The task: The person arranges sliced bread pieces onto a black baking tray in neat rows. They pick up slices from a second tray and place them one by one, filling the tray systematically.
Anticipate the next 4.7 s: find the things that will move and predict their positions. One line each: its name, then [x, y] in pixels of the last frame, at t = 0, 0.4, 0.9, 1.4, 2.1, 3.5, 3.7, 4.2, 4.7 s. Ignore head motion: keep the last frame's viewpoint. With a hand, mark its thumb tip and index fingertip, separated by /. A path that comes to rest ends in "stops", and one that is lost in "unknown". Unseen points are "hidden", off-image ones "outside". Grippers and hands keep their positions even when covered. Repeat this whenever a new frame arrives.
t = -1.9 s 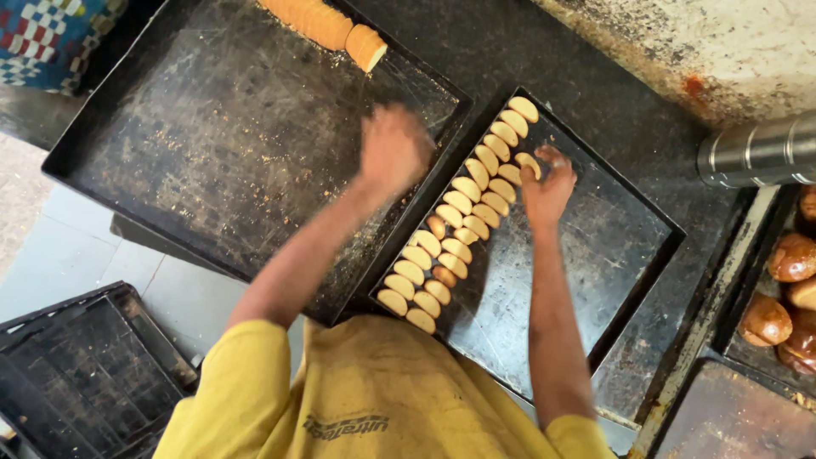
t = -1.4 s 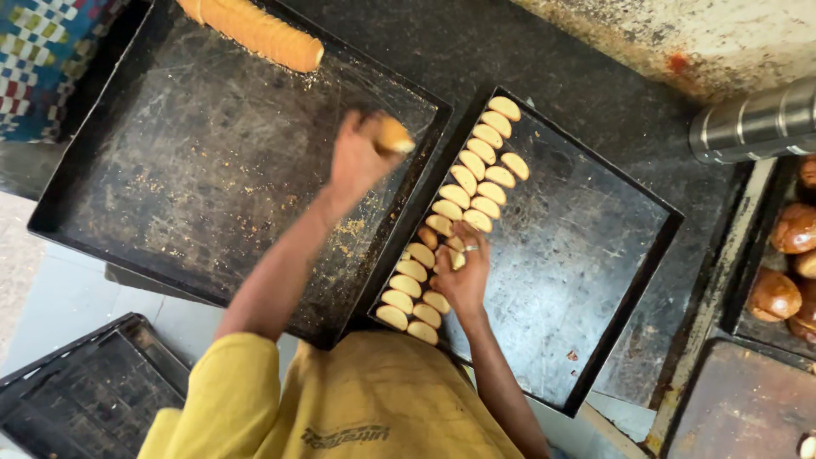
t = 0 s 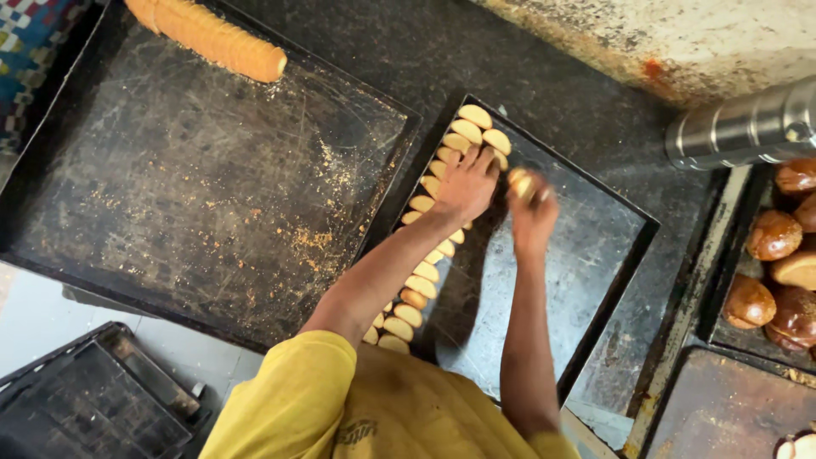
small stack of bread slices: [520, 182] [429, 354] [428, 349] [404, 350] [402, 344] hidden hidden hidden hidden
stack of bread slices: [246, 54] [246, 54] [246, 54] [246, 54] [215, 61] [472, 314] [455, 302] [460, 275] [462, 262]
left hand: [490, 181]/[492, 164] [489, 161]/[487, 135] [476, 221]/[482, 203] [292, 163]/[285, 149] [240, 83]/[174, 28] [425, 357]/[436, 337] [424, 352]/[437, 332] [411, 352]/[425, 322] [406, 339]/[415, 328]
right hand: [513, 191]/[522, 180] [436, 359]/[424, 341] [419, 355]/[425, 332] [394, 364]/[402, 333] [398, 359]/[404, 329] [465, 324]/[478, 306] [457, 313]/[463, 296] [456, 286]/[461, 267] [455, 275]/[461, 252]

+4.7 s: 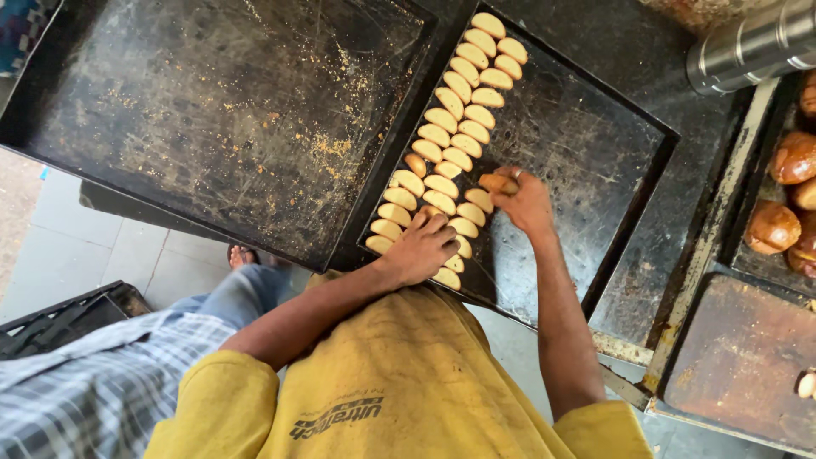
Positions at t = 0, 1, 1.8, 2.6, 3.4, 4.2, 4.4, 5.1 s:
stack of bread slices: [498, 184] [484, 155] [487, 158] [487, 150] [483, 144] hidden hidden hidden
stack of bread slices: outside outside outside outside [304, 1] [508, 133] [498, 131] [509, 112]
left hand: [443, 257]/[452, 247] [309, 69]/[283, 38] outside outside [326, 44]/outside [511, 131]/[488, 113] [475, 141]/[478, 104] [461, 165]/[469, 151]
right hand: [493, 196]/[498, 173] [482, 166]/[482, 149] [488, 167]/[486, 154] [487, 161]/[486, 146] [474, 162]/[490, 128] [492, 150]/[516, 129] [485, 150]/[508, 131] [504, 127]/[512, 105]

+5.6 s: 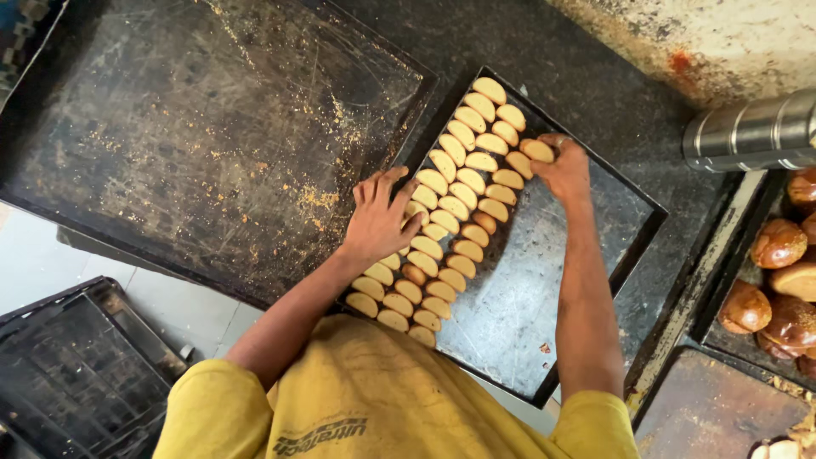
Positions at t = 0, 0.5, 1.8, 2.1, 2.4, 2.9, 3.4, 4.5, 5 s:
stack of bread slices: [537, 150] [539, 140] [466, 359] [450, 359] [449, 357] [457, 353] hidden hidden hidden
stack of bread slices: hidden hidden hidden hidden outside [326, 178] [423, 297] [518, 316] [509, 311]
right hand: [535, 164]/[543, 142] [539, 148]/[549, 132] [472, 370]/[473, 350] [461, 361]/[462, 350] [455, 362]/[456, 347] [459, 358]/[457, 342] [437, 317]/[450, 294] [508, 325]/[513, 303] [511, 318]/[512, 295]

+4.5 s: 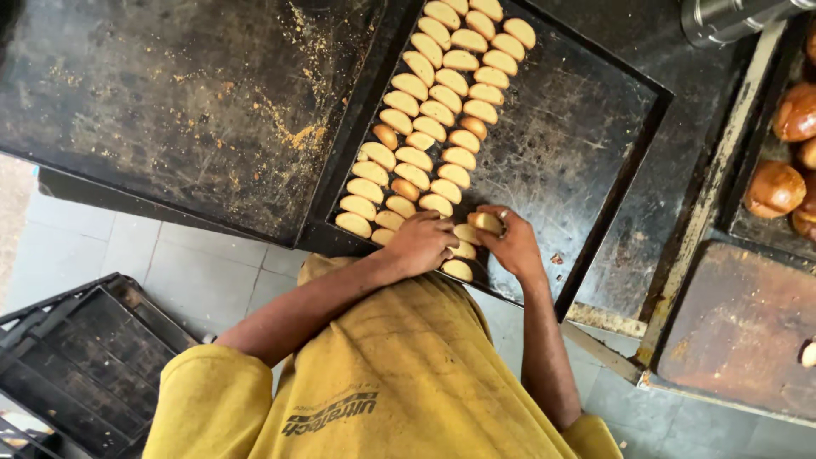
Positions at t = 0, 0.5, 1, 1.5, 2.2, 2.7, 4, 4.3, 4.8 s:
black baking tray with rows of bread slices: [505, 147] [505, 147] [505, 147] [515, 152] [583, 186] [553, 186] [579, 149] stops
large black tray with crumbs: [179, 77] [179, 77] [179, 77] [196, 77] [364, 116] [490, 186] hidden hidden hidden
stack of bread slices: [485, 223] [478, 221] [466, 219] hidden hidden hidden hidden hidden hidden
left hand: [449, 255]/[452, 247] [448, 255]/[452, 248] [276, 192]/[259, 172] [164, 221]/[155, 220] [352, 239]/[344, 221] [458, 300]/[455, 296] outside [614, 456]/[596, 426] outside
right hand: [476, 235]/[480, 211] [480, 227]/[478, 203] [499, 255]/[526, 249] [498, 274]/[494, 262] [601, 334]/[607, 296] [577, 312]/[564, 294] outside outside outside

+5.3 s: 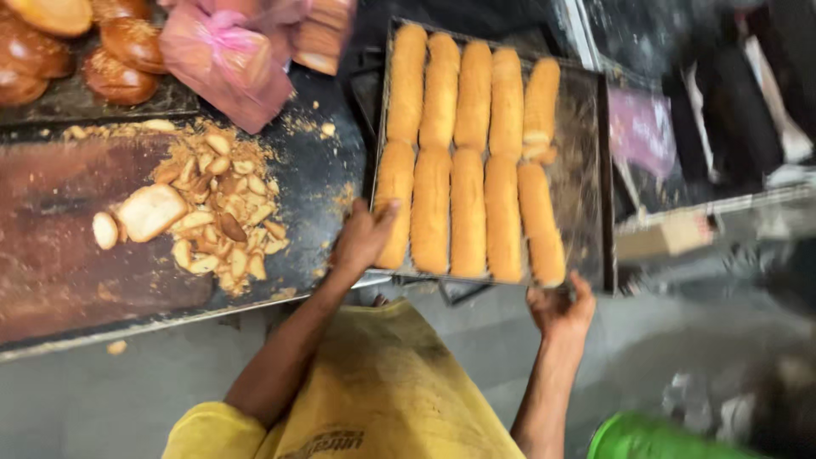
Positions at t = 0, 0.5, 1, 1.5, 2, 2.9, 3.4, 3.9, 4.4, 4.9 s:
black tray of sliced loaves: [495, 156] [473, 170] [287, 213] outside outside outside outside stops
stack of bread slices: [390, 249] [378, 273] [195, 379] outside outside hidden hidden hidden hidden outside
left hand: [391, 200]/[369, 208] [369, 229]/[361, 229] [172, 330]/[190, 329] outside outside outside outside outside outside outside
right hand: [577, 274]/[560, 267] [581, 312]/[571, 281] [458, 329]/[445, 287] [117, 289]/[117, 247] outside outside outside outside outside outside

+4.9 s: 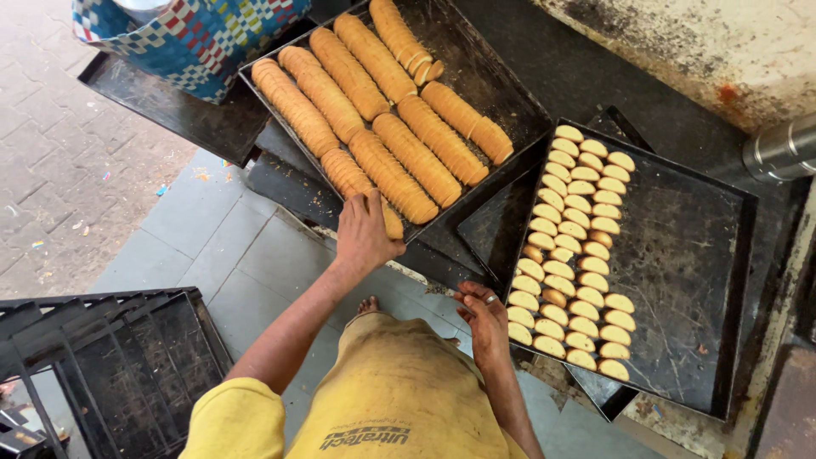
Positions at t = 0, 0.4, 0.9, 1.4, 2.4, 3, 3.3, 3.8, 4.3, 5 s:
stack of bread slices: [385, 222] [409, 259] [483, 318] [673, 371] [703, 284] [696, 278] [695, 275] [686, 255] [697, 249] [692, 232]
left hand: [399, 243]/[376, 192] [430, 270]/[418, 221] [483, 314]/[463, 302] [604, 335]/[576, 305] [562, 283]/[563, 270] [634, 309]/[639, 288] [637, 308]/[636, 290] [637, 307]/[633, 287] [638, 303]/[636, 286] [618, 299]/[607, 276]
right hand: [469, 297]/[468, 287] [417, 279]/[426, 254] [459, 321]/[482, 299] [568, 349]/[605, 339] [647, 283]/[656, 265] [651, 274]/[648, 254] [649, 272]/[646, 253] [653, 257]/[650, 233] [659, 250]/[655, 228] [660, 226]/[655, 214]

